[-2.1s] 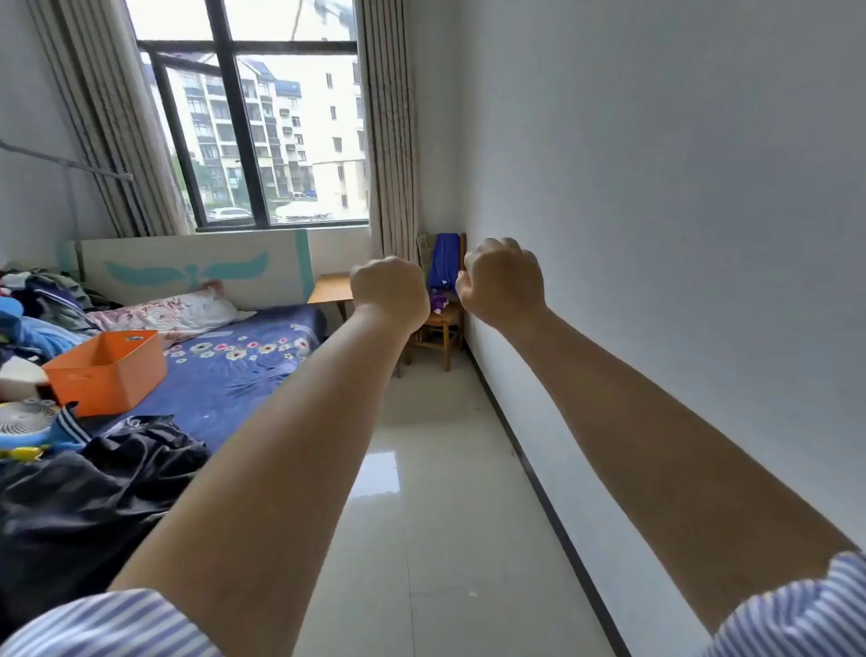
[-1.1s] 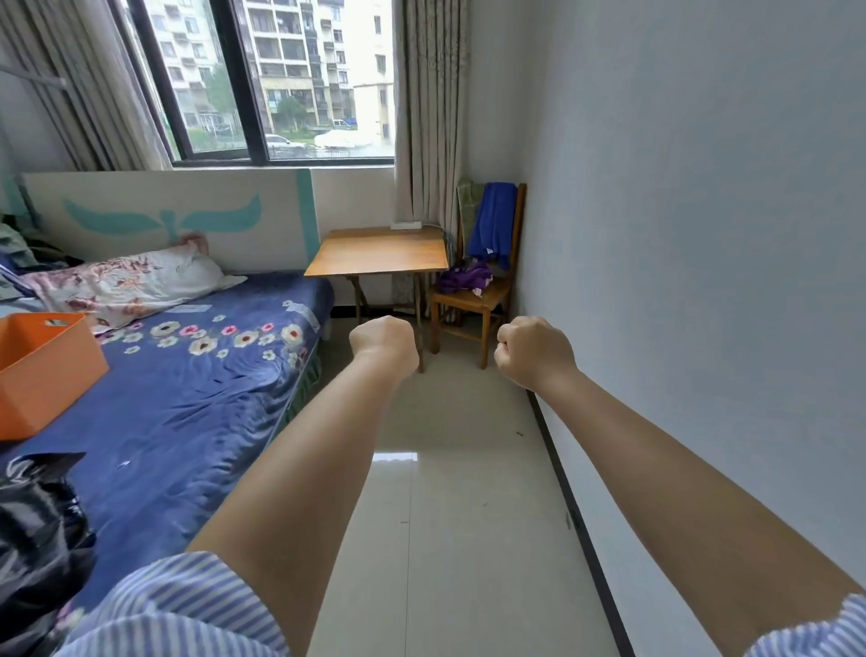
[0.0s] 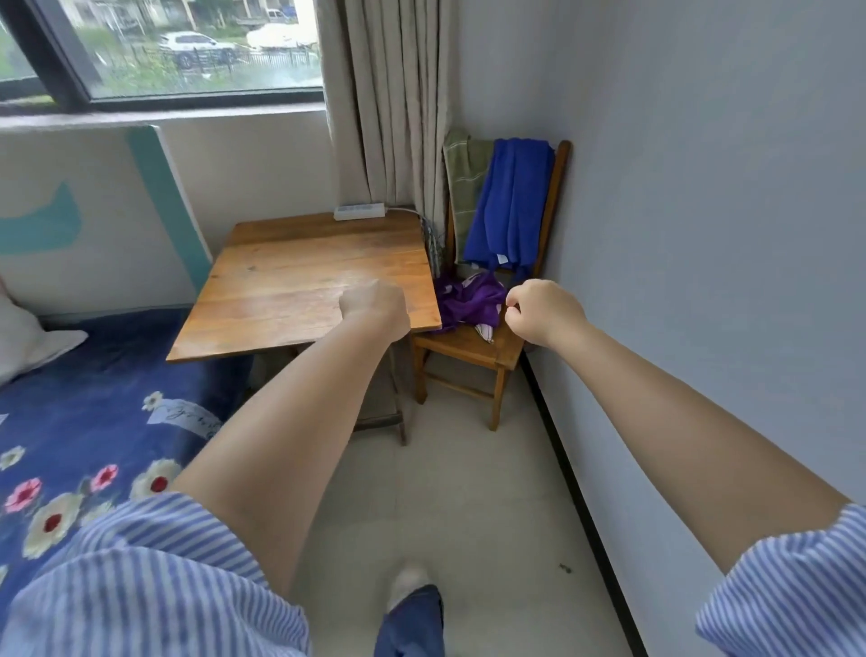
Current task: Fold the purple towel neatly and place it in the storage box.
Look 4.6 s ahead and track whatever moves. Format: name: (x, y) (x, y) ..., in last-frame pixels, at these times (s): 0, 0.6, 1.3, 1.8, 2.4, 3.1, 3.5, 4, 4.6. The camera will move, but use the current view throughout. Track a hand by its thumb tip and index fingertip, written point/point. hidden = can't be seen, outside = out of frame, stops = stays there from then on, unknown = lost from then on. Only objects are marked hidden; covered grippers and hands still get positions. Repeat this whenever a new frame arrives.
purple towel: (470, 302) (470, 302) (470, 302) (468, 297) (469, 295) (453, 227) (371, 168) (272, 244) (279, 306)
left hand: (383, 308)/(387, 316) (427, 248)/(427, 253) (452, 274)/(449, 277) (452, 300)/(452, 305) (460, 298)/(462, 304) (420, 210)/(422, 214) (324, 148)/(332, 146) (224, 200)/(232, 202) (258, 326)/(251, 341)
right hand: (510, 302)/(506, 300) (496, 243)/(496, 251) (494, 280)/(495, 281) (490, 302)/(489, 301) (492, 292)/(492, 294) (475, 213)/(473, 214) (393, 146)/(389, 144) (319, 231)/(314, 231) (325, 285)/(332, 287)

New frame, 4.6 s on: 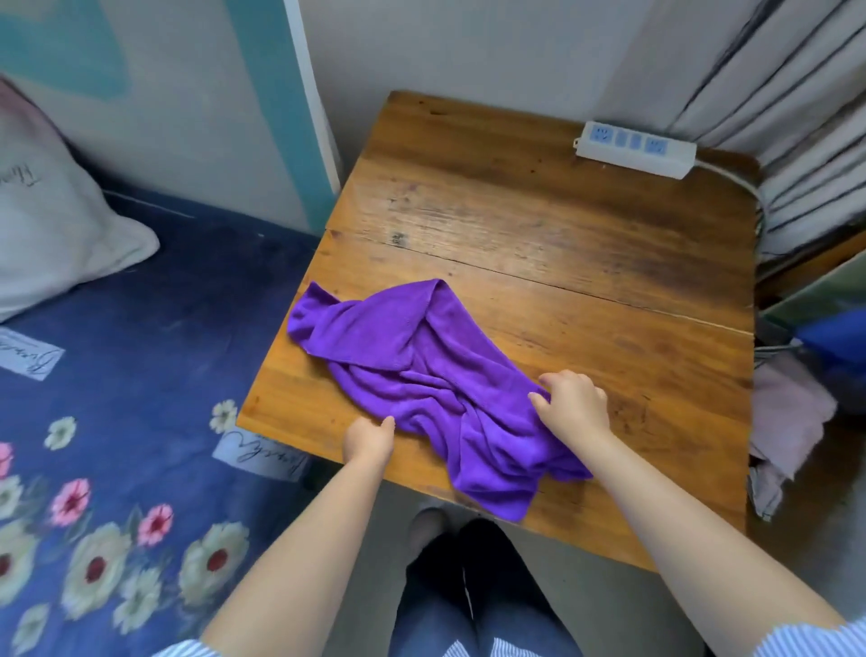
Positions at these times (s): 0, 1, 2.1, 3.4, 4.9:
purple towel: (433, 386) (467, 396) (515, 397) (494, 403) (467, 336)
left hand: (387, 418)/(370, 428) (402, 462)/(406, 459) (362, 372)/(371, 377) (382, 400)/(390, 389) (325, 366)/(327, 376)
right hand: (534, 388)/(541, 381) (586, 449)/(575, 454) (646, 365)/(658, 380) (608, 389)/(602, 395) (568, 453)/(560, 463)

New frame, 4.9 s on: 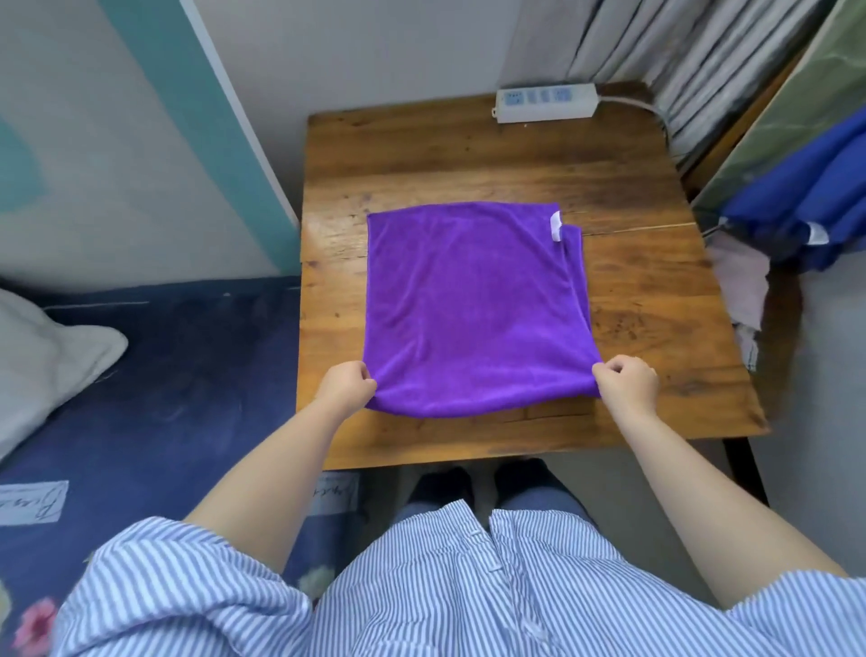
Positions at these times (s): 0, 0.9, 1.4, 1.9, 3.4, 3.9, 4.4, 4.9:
purple towel: (476, 309) (479, 337) (480, 332) (483, 340) (482, 345) (484, 349) (488, 349) (482, 355)
left hand: (362, 383)/(367, 391) (413, 256)/(413, 256) (395, 230)/(385, 229) (410, 243)/(411, 252) (402, 252)/(400, 259) (408, 267)/(410, 269) (417, 283)/(420, 279) (391, 267)/(388, 265)
right hand: (600, 371)/(595, 383) (557, 287)/(554, 294) (553, 235)/(555, 220) (566, 262)/(564, 257) (570, 247)/(570, 254) (567, 247)/(567, 250) (574, 244)/(574, 249) (570, 251)/(571, 256)

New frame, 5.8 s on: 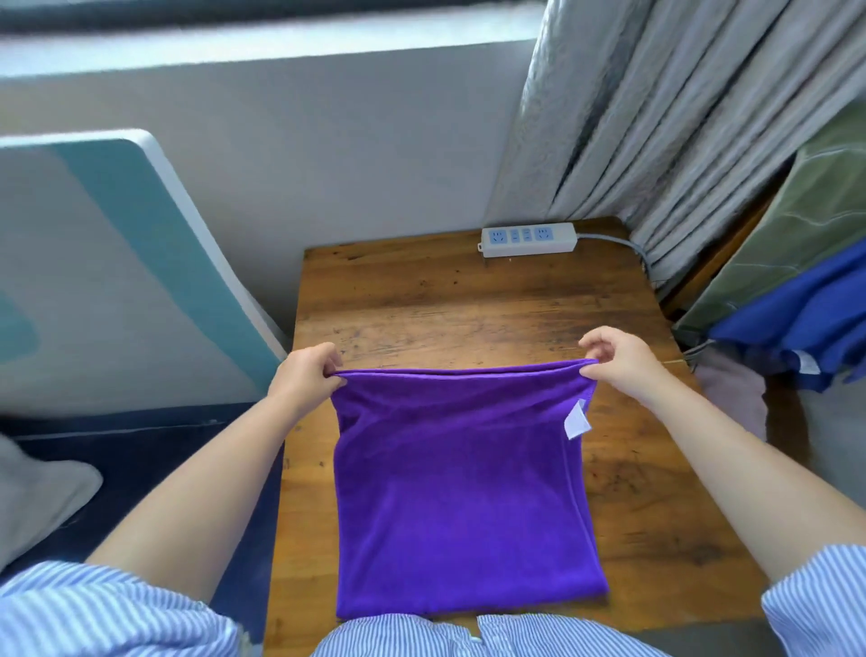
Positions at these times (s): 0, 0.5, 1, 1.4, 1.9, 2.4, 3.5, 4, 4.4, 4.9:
purple towel: (464, 488) (443, 298) (436, 347) (430, 343) (450, 378) (441, 483) (441, 403) stops
left hand: (342, 377)/(338, 372) (252, 209)/(250, 213) (222, 257)/(211, 260) (231, 236)/(233, 246) (286, 326)/(273, 344) (301, 361)/(301, 373) (339, 311)/(319, 307) (399, 418)/(387, 390) (349, 478)/(332, 447) (352, 518)/(353, 520)
right hand: (584, 374)/(576, 357) (668, 198)/(651, 185) (659, 209)/(639, 202) (626, 215)/(608, 211) (618, 285)/(609, 291) (560, 338)/(544, 337) (521, 285)/(526, 281) (471, 429)/(474, 407) (550, 472)/(565, 439) (552, 510)/(540, 493)

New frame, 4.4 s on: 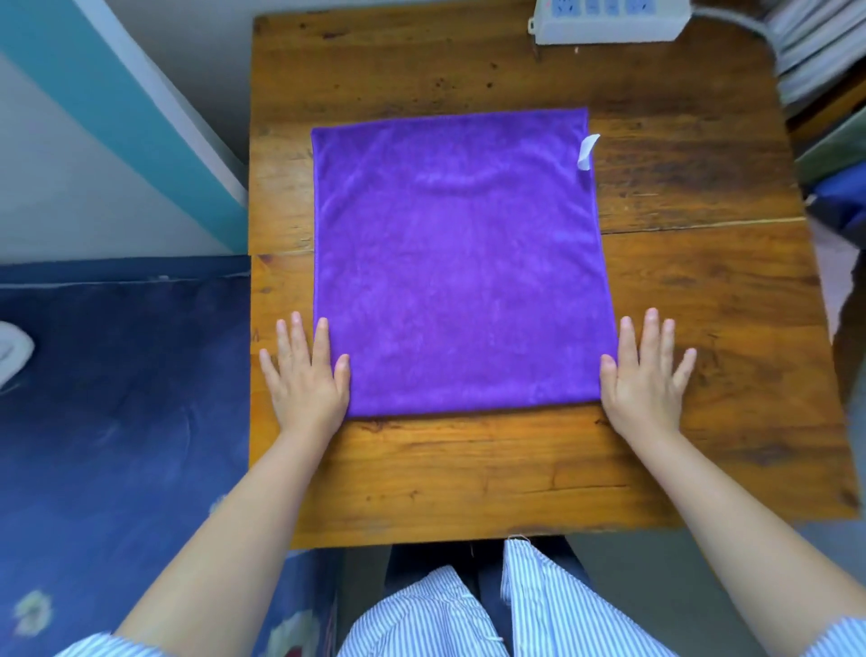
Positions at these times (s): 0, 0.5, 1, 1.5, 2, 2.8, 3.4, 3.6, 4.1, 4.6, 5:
purple towel: (460, 264) (461, 266) (472, 347) (481, 366) (472, 343) (473, 336) (473, 328) stops
left hand: (342, 357)/(318, 319) (348, 407)/(348, 408) (332, 450)/(329, 456) (331, 369)/(329, 369) (310, 294)/(321, 291) (312, 272)/(307, 272) (394, 367)/(379, 327) (418, 363)/(405, 323) (376, 370)/(346, 327) (462, 327)/(450, 283) (545, 282)/(543, 251)
right hand: (604, 360)/(625, 321) (601, 405)/(586, 384) (630, 428)/(639, 430) (644, 331)/(615, 340) (609, 258)/(597, 268) (614, 244)/(608, 244) (518, 347)/(527, 303) (467, 378)/(470, 337) (594, 372)/(618, 335) (537, 308)/(544, 265) (621, 360)/(643, 343)

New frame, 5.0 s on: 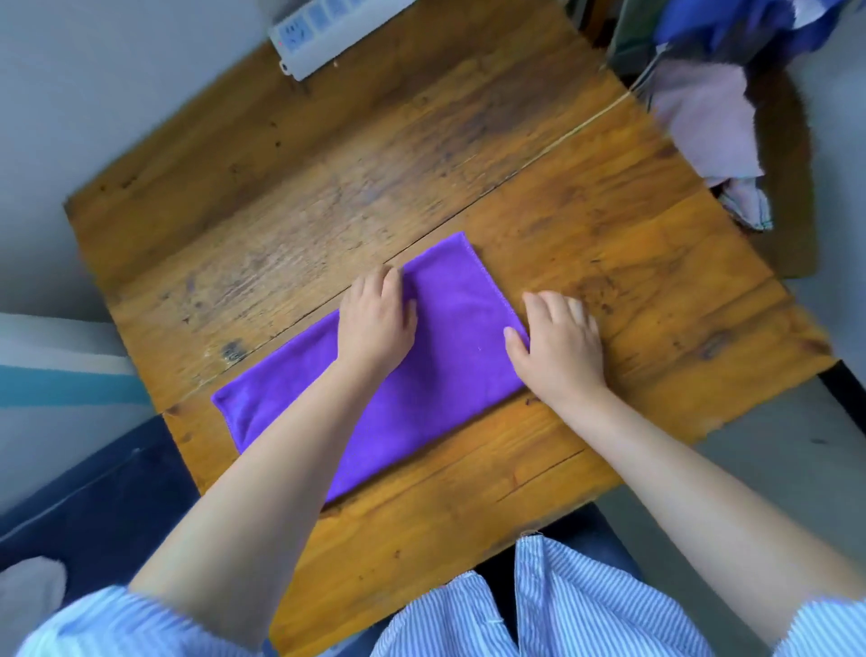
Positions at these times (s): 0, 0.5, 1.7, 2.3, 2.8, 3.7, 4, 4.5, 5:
purple towel: (386, 373) (404, 379) (393, 399) (392, 413) (377, 412) (377, 412) (377, 412) (394, 446) outside
left hand: (406, 300)/(394, 270) (434, 255)/(448, 244) (300, 397)/(301, 402) (294, 466)/(309, 448) (366, 430)/(325, 392) (499, 476)/(443, 443) (496, 485)/(440, 443) (464, 524)/(438, 494) outside
right hand: (511, 335)/(529, 304) (521, 351)/(523, 326) (477, 446)/(462, 446) (461, 503)/(450, 484) (369, 366)/(340, 341) (513, 359)/(474, 369) (493, 353)/(471, 366) (493, 403)/(472, 411) outside

